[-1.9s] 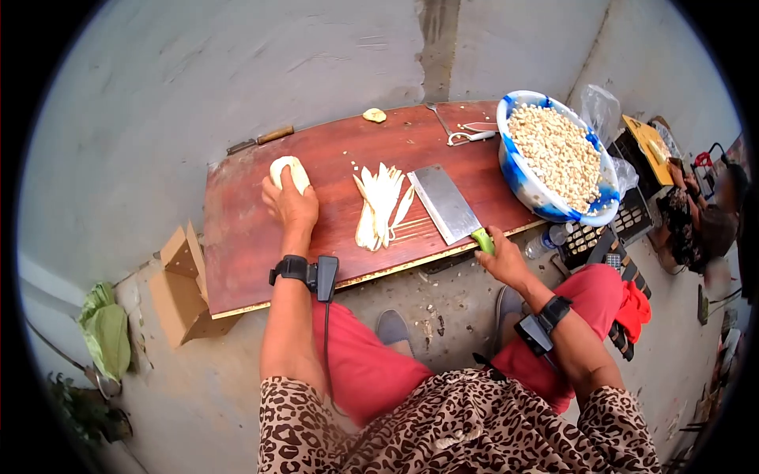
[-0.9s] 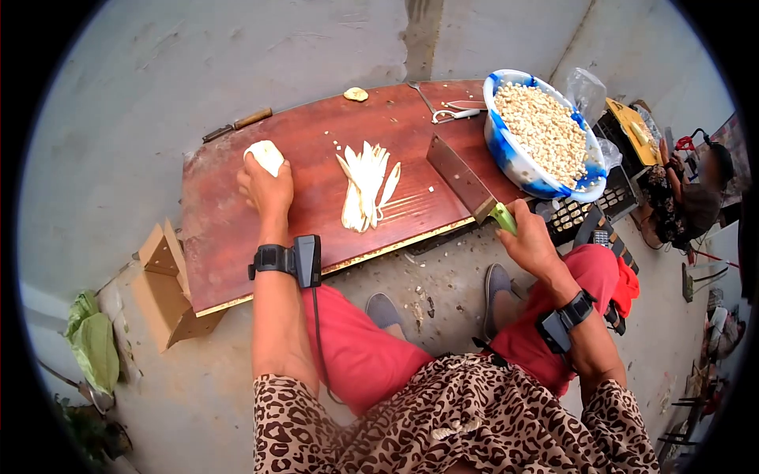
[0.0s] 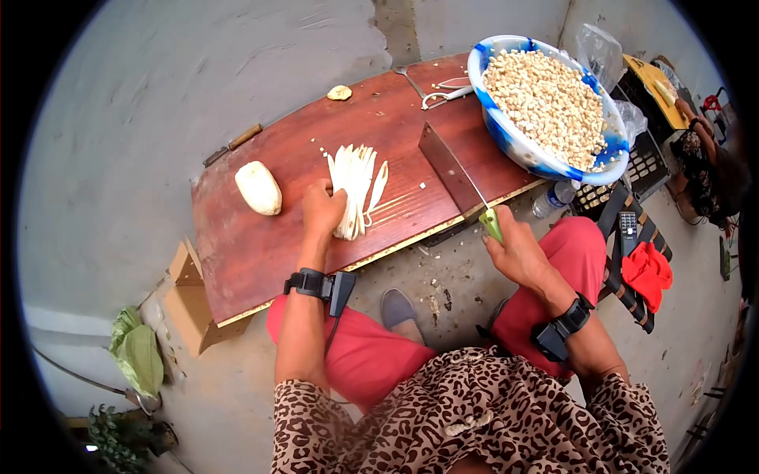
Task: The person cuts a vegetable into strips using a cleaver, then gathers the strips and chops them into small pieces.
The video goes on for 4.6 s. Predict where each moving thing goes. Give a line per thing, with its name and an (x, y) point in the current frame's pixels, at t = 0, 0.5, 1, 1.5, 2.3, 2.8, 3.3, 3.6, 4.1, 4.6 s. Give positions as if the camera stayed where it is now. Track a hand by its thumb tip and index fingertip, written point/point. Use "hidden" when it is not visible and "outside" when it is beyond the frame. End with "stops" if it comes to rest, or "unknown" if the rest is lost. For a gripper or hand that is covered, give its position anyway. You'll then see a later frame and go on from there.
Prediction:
cleaver with green handle: (457, 175) (461, 182) (459, 182) (456, 181) (454, 181) (459, 187) (446, 185) (450, 175) (440, 176) (440, 185)
pile of white vegetable strips: (352, 187) (350, 186) (344, 179) (340, 177) (344, 193) stops
small bunch of vegetable strips: hidden hidden hidden (396, 188) (419, 186) (408, 197) (407, 198) (404, 198) stops
left hand: (343, 191)/(335, 187) (318, 192)/(316, 190) (387, 195)/(380, 191) (368, 188)/(362, 183) (418, 203)/(415, 190) (428, 193)/(426, 181) (427, 192)/(422, 178) (427, 192)/(422, 180) stops
right hand: (487, 238)/(495, 217) (491, 244)/(498, 221) (491, 244)/(502, 224) (488, 244)/(499, 224) (486, 237)/(496, 219) (495, 242)/(494, 213) (487, 246)/(481, 206) (486, 236)/(483, 193) (479, 236)/(476, 195) (479, 238)/(476, 200)

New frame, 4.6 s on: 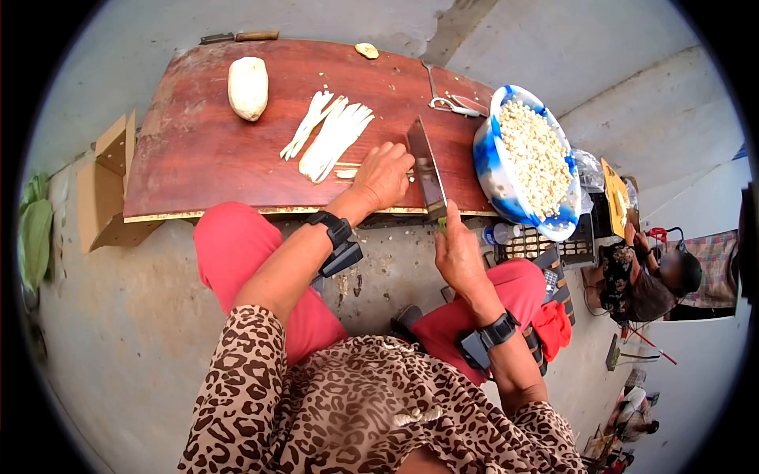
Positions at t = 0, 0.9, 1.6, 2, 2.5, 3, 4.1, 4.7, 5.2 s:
cleaver with green handle: (427, 173) (433, 168) (417, 171) (413, 170) (412, 168) (419, 164) (397, 169) (406, 174) (426, 162)
small bunch of vegetable strips: (377, 173) (373, 173) (372, 172) (371, 173) (368, 172) (377, 174) (378, 175) (378, 176) (394, 176)
left hand: (403, 175)/(407, 167) (399, 178)/(403, 171) (394, 176)/(399, 169) (394, 178)/(397, 171) (388, 179)/(391, 174) (384, 178)/(388, 172) (371, 175)/(372, 173) (370, 176)/(371, 175) (388, 180)/(391, 171)
right hand: (440, 234)/(453, 201) (442, 229)/(455, 195) (430, 234)/(442, 199) (429, 235)/(439, 199) (426, 232)/(437, 196) (428, 227)/(440, 194) (415, 236)/(423, 199) (423, 237)/(432, 202) (436, 231)/(448, 193)

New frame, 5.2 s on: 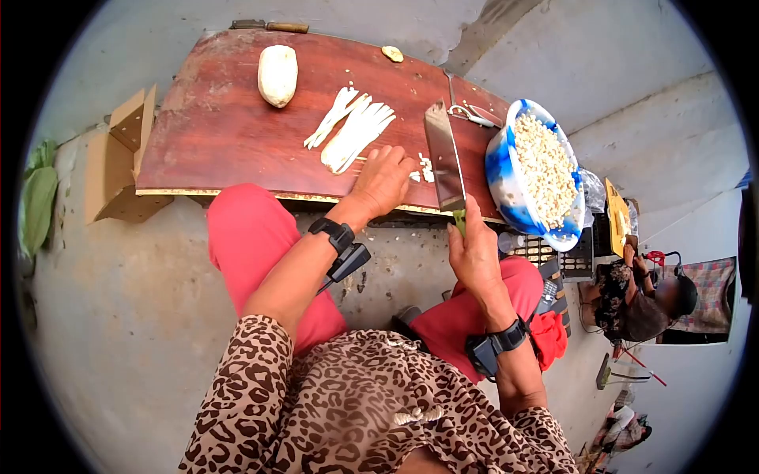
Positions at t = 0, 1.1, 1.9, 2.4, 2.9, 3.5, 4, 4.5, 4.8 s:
cleaver with green handle: (446, 164) (421, 170) (414, 170) (418, 169) (426, 166) (414, 187) (436, 184) (440, 184) (446, 184)
pile of white vegetable strips: (352, 130) (352, 130) (352, 130) (352, 130) (352, 130) (352, 130) (356, 118) stops
left hand: (405, 179)/(409, 170) (395, 178)/(398, 176) (394, 180)/(396, 176) (391, 179)/(391, 178) (390, 178)/(391, 177) (369, 161)/(370, 153) (368, 148)/(369, 142) (380, 147)/(378, 139) (388, 139)/(384, 122)
right hand: (451, 230)/(465, 194) (430, 234)/(440, 201) (426, 233)/(438, 200) (426, 233)/(439, 197) (429, 233)/(444, 197) (426, 256)/(438, 218) (441, 244)/(453, 211) (444, 245)/(460, 214) (445, 245)/(461, 216)

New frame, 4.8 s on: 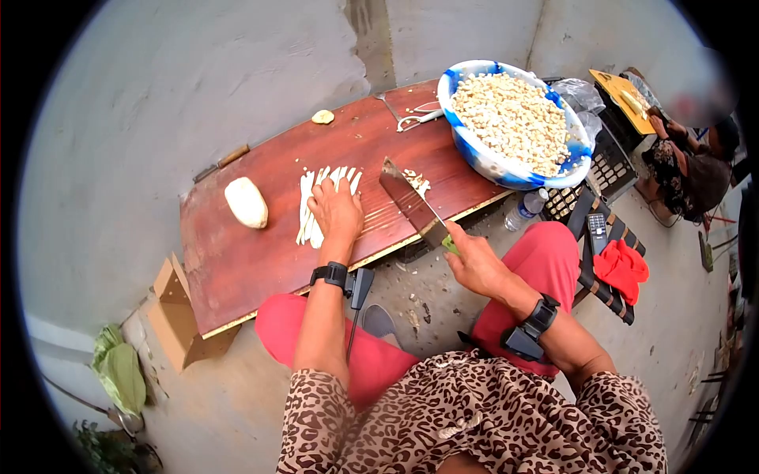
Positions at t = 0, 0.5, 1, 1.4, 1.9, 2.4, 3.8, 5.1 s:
cleaver with green handle: (416, 205) (415, 205) (416, 204) (417, 201) (417, 201) (420, 197) (395, 174) (391, 190)
small bunch of vegetable strips: hidden hidden (370, 195) (381, 201) (379, 206) (384, 204) (382, 212) (374, 226)
left hand: (356, 196)/(345, 185) (376, 206)/(372, 196) (367, 206)/(360, 201) (379, 216)/(370, 212) (358, 203)/(351, 200) (376, 212)/(370, 204) (387, 218)/(382, 214) (386, 222)/(384, 212)
right hand: (448, 257)/(448, 222) (446, 256)/(446, 224) (448, 256)/(447, 224) (448, 252)/(448, 220) (447, 252)/(448, 220) (449, 248)/(449, 216) (435, 225)/(430, 193) (431, 240)/(426, 207)

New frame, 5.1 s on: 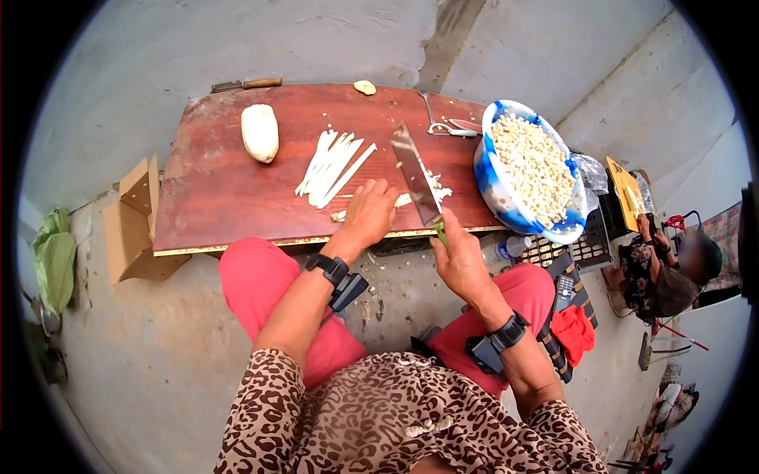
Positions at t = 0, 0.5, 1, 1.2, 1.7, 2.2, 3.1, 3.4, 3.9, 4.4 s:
small bunch of vegetable strips: (377, 207) (374, 209) (372, 209) (379, 207) (389, 203) (396, 203) stops

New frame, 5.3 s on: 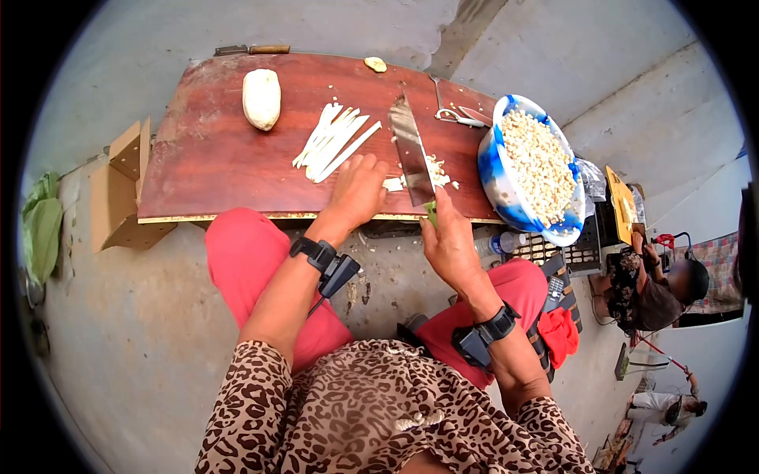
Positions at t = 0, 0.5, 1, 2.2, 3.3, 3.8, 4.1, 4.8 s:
cleaver with green handle: (413, 158) (403, 167) (403, 167) (403, 166) (403, 157) (395, 163) (392, 166) (415, 170)
right hand: (424, 221)/(434, 188) (420, 224)/(429, 191) (417, 226)/(427, 194) (416, 225)/(426, 196) (415, 217)/(427, 184) (407, 219)/(420, 188) (407, 218)/(417, 190) (427, 229)/(439, 197)

